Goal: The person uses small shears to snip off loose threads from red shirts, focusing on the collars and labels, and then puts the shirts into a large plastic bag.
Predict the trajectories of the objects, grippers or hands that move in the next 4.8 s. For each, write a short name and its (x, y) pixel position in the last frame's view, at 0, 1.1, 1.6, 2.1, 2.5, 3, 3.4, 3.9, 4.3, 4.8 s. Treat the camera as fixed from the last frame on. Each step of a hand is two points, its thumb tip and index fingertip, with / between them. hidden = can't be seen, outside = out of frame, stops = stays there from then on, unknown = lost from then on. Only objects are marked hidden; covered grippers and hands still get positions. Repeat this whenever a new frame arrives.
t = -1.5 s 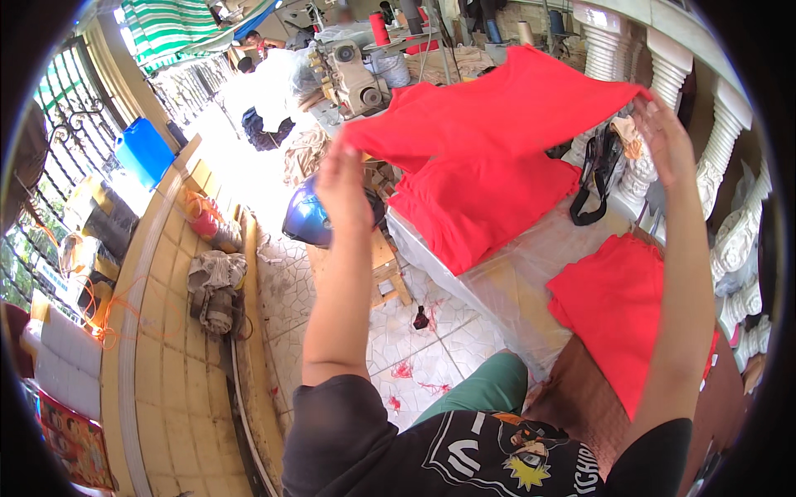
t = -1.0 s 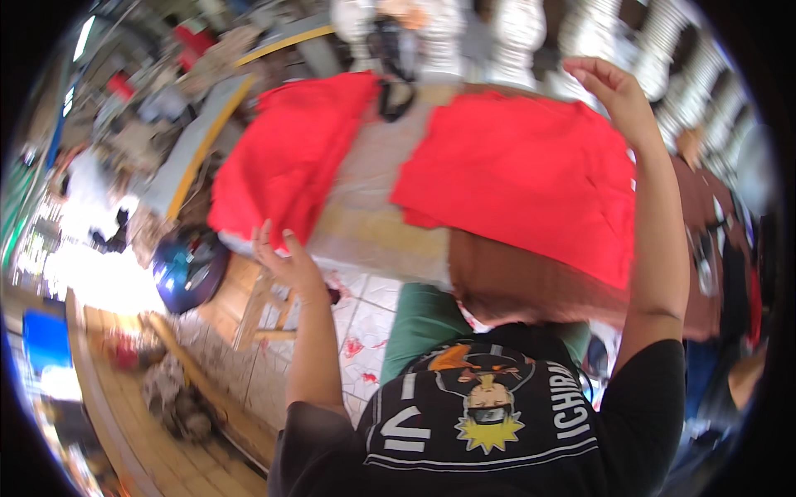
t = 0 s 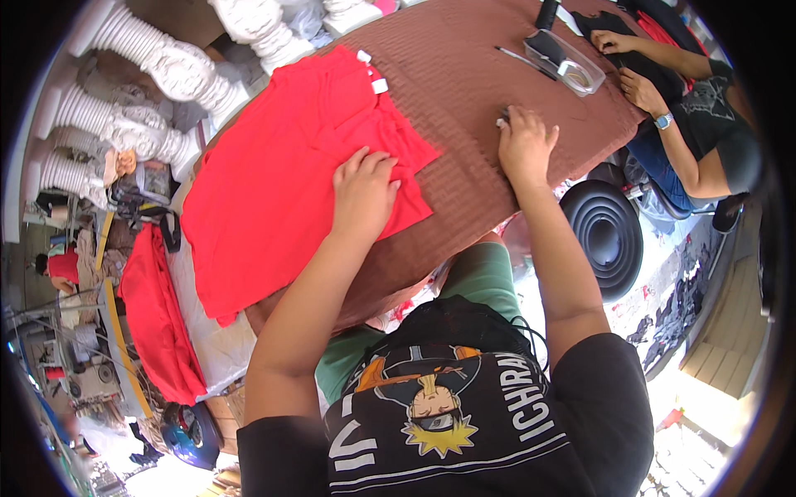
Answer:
red shirt: (154, 317) (154, 317) (154, 317) (154, 317) (154, 317) (154, 317) (154, 317) (158, 337) (164, 328) (156, 320)
red shirt: (298, 174) (302, 180) (303, 184) (306, 183) (326, 179) (333, 198) (314, 165) (323, 150) (328, 147) (338, 153)
small thread snips: (505, 118) (480, 148) (404, 191) (408, 197) (442, 166) (381, 169) (435, 46) (429, 102) (441, 100) (446, 107)
left hand: (393, 182)/(391, 162) (352, 261)/(346, 235) (351, 261)/(346, 232) (360, 257)/(358, 241) (296, 133)/(288, 131) (317, 194)/(324, 167) (189, 244)/(173, 239) (168, 337)/(158, 354) (185, 298)/(152, 303) (166, 304)/(166, 301)
right hand: (503, 125)/(507, 110) (476, 126)/(482, 138) (411, 169)/(408, 162) (423, 198)/(417, 181) (451, 168)/(453, 163) (356, 173)/(371, 187) outside (418, 95)/(423, 96) (431, 100)/(436, 99) (436, 110)/(442, 103)

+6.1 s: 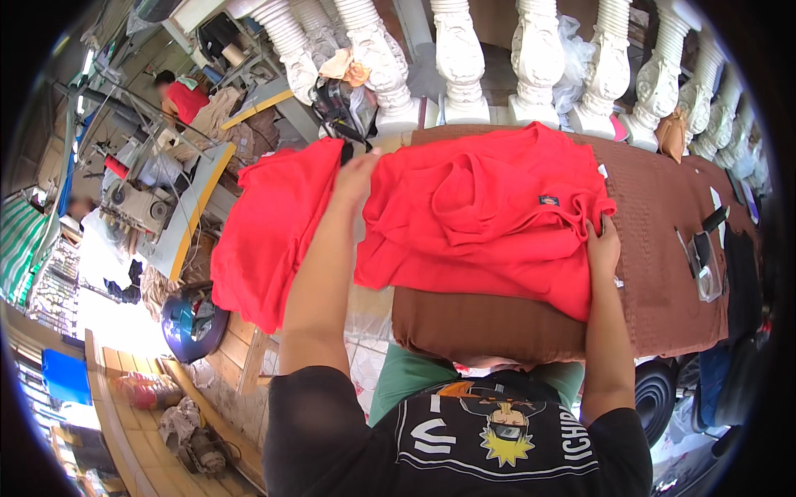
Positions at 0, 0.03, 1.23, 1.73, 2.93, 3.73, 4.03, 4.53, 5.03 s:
red shirt: (485, 217) (482, 217) (500, 265) (490, 209) (484, 207) (488, 206) (488, 207) (494, 211) (494, 210)
small thread snips: (603, 225) (601, 225) hidden (588, 219) (576, 212) (580, 216) stops
orange plaid cloth: (346, 68) (346, 68) (505, 141) (657, 476) outside outside outside outside (628, 471)
left hand: (382, 158)/(377, 159) (366, 151)/(363, 153) (456, 68)/(447, 50) unknown
right hand: (598, 211)/(611, 205) (591, 215)/(604, 208) (584, 223)/(596, 219) (577, 219)/(588, 214) stops

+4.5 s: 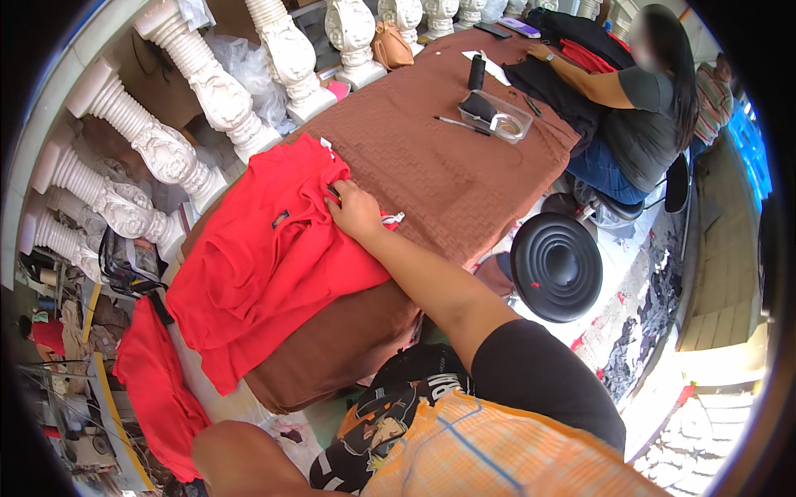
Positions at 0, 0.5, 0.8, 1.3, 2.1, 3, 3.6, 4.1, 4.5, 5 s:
red shirt: (264, 255) (262, 255) (258, 254) (267, 258) (280, 251) (301, 256) (299, 262) (292, 259) (271, 244) (311, 287)
small thread snips: (335, 191) (337, 190) (334, 190) (344, 185) (359, 183) (371, 189) (372, 193) (360, 188) (454, 98) hidden
orange plaid cloth: (498, 454) (399, 445) (356, 432) outside (484, 465) (94, 229) (112, 246) (107, 254) stops
left hand: (454, 482)/(467, 441) (454, 479)/(465, 444) (464, 490)/(474, 459) outside/(507, 486) outside (89, 247)/(80, 253) (117, 251)/(109, 258) (235, 290)/(224, 283) (159, 305)/(144, 284) (203, 347)/(193, 319)
right hand: (329, 200)/(336, 189) (331, 199)/(339, 190) (329, 199)/(335, 188) (335, 192)/(343, 183) (344, 186)/(353, 170) (355, 190)/(361, 179) (359, 192)/(368, 184) (342, 193)/(353, 179) (418, 103)/(420, 105) (594, 495)/outside

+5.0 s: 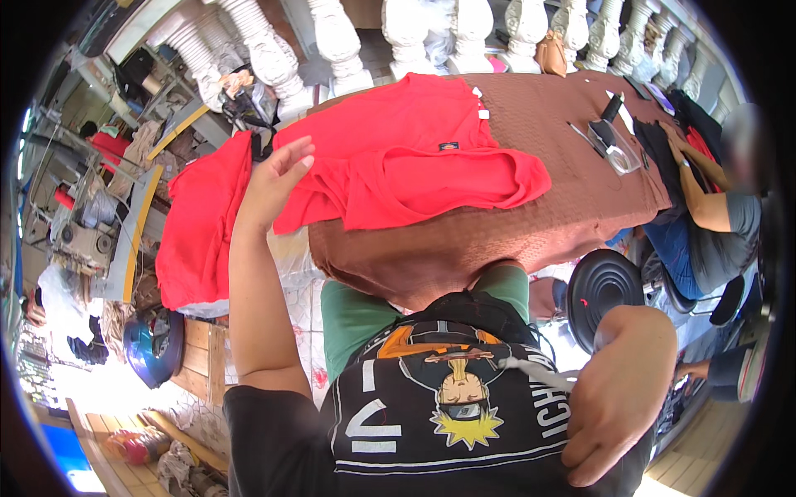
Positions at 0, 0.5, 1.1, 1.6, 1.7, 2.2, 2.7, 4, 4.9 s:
red shirt: (417, 184) (417, 184) (383, 183) (405, 156) (407, 155) (417, 143) (416, 144) (399, 150) (411, 159)
small thread snips: hidden hidden (419, 171) (572, 111) (567, 113) (437, 178) (448, 182) (447, 175) (469, 181)
left hand: (307, 162)/(308, 143) (321, 175)/(322, 157) (303, 165)/(306, 150) (386, 185)/(386, 172) (381, 175)/(380, 163) (418, 186)/(421, 166) (429, 188)/(430, 181) (421, 160)/(420, 164) (426, 183)/(423, 183)
right hand: (602, 454)/(558, 476) (500, 252)/(481, 245) (404, 167)/(409, 166) (559, 110)/(563, 103) (547, 119)/(548, 115) (425, 184)/(430, 179) (438, 186)/(443, 181) (446, 180)/(448, 171) (448, 186)/(451, 179)

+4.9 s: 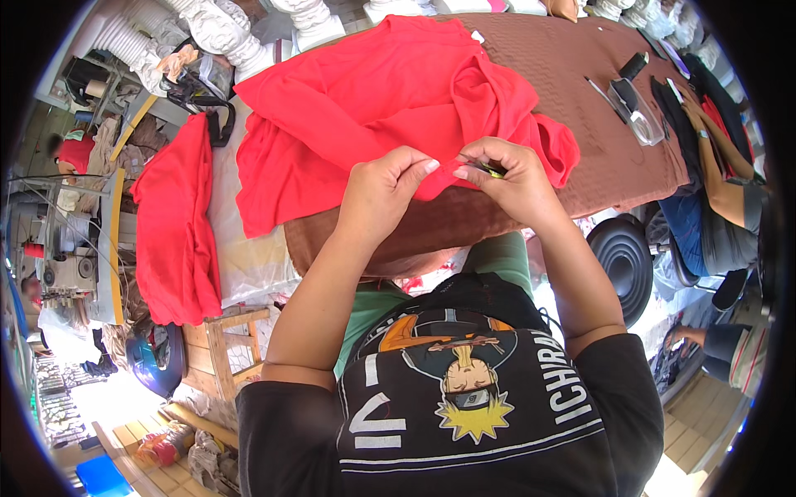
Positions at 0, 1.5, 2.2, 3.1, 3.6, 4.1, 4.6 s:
small thread snips: (485, 166) (455, 199) (494, 174) (491, 168) (485, 174) (482, 177) (499, 176)
left hand: (428, 169)/(424, 166) (393, 192)/(397, 164) (428, 163)/(430, 161) (421, 173)/(416, 144) outside (471, 467)/(490, 453) (434, 185)/(433, 161)
right hand: (458, 173)/(461, 162) (454, 205)/(446, 184) (472, 182)/(473, 166) (470, 179)/(471, 164) (466, 184)/(468, 168) (465, 188)/(468, 171) (473, 181)/(473, 168)

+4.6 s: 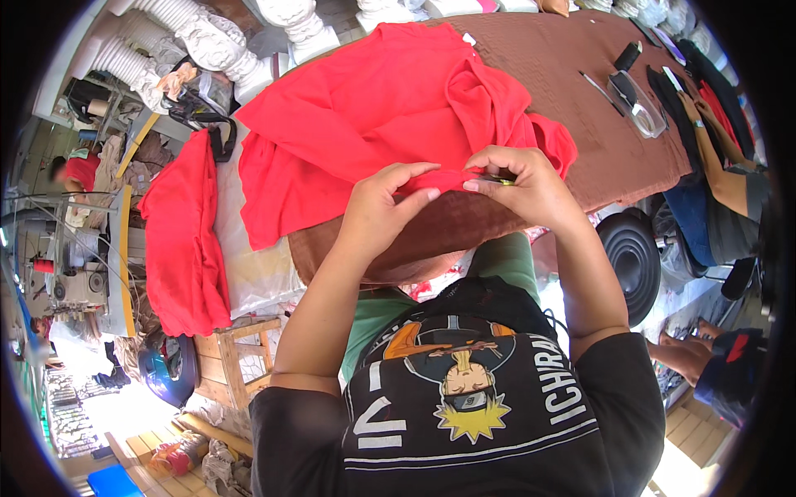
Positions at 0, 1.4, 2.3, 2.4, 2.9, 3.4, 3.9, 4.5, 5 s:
red shirt: (400, 134) (405, 130) (409, 129) (409, 130) (411, 131) (418, 143) (418, 143) (411, 144) (409, 130)
small thread snips: (496, 179) (461, 184) (478, 196) (479, 200) (471, 182) (531, 128) (524, 134) (485, 196) (473, 211)
left hand: (432, 192)/(430, 167) (426, 166)/(429, 172) (425, 160)/(428, 169) (425, 160)/(429, 169) (436, 172)/(438, 177) (365, 169)/(374, 180) (394, 285)/(402, 280) (444, 211)/(445, 196) (425, 170)/(431, 137)
right hand: (470, 186)/(470, 172) (464, 193)/(463, 176) (473, 195)/(467, 172) (470, 207)/(468, 183) (468, 189)/(473, 176) (515, 137)/(521, 116) (509, 142)/(513, 120) (476, 208)/(475, 186) (468, 204)/(457, 183)

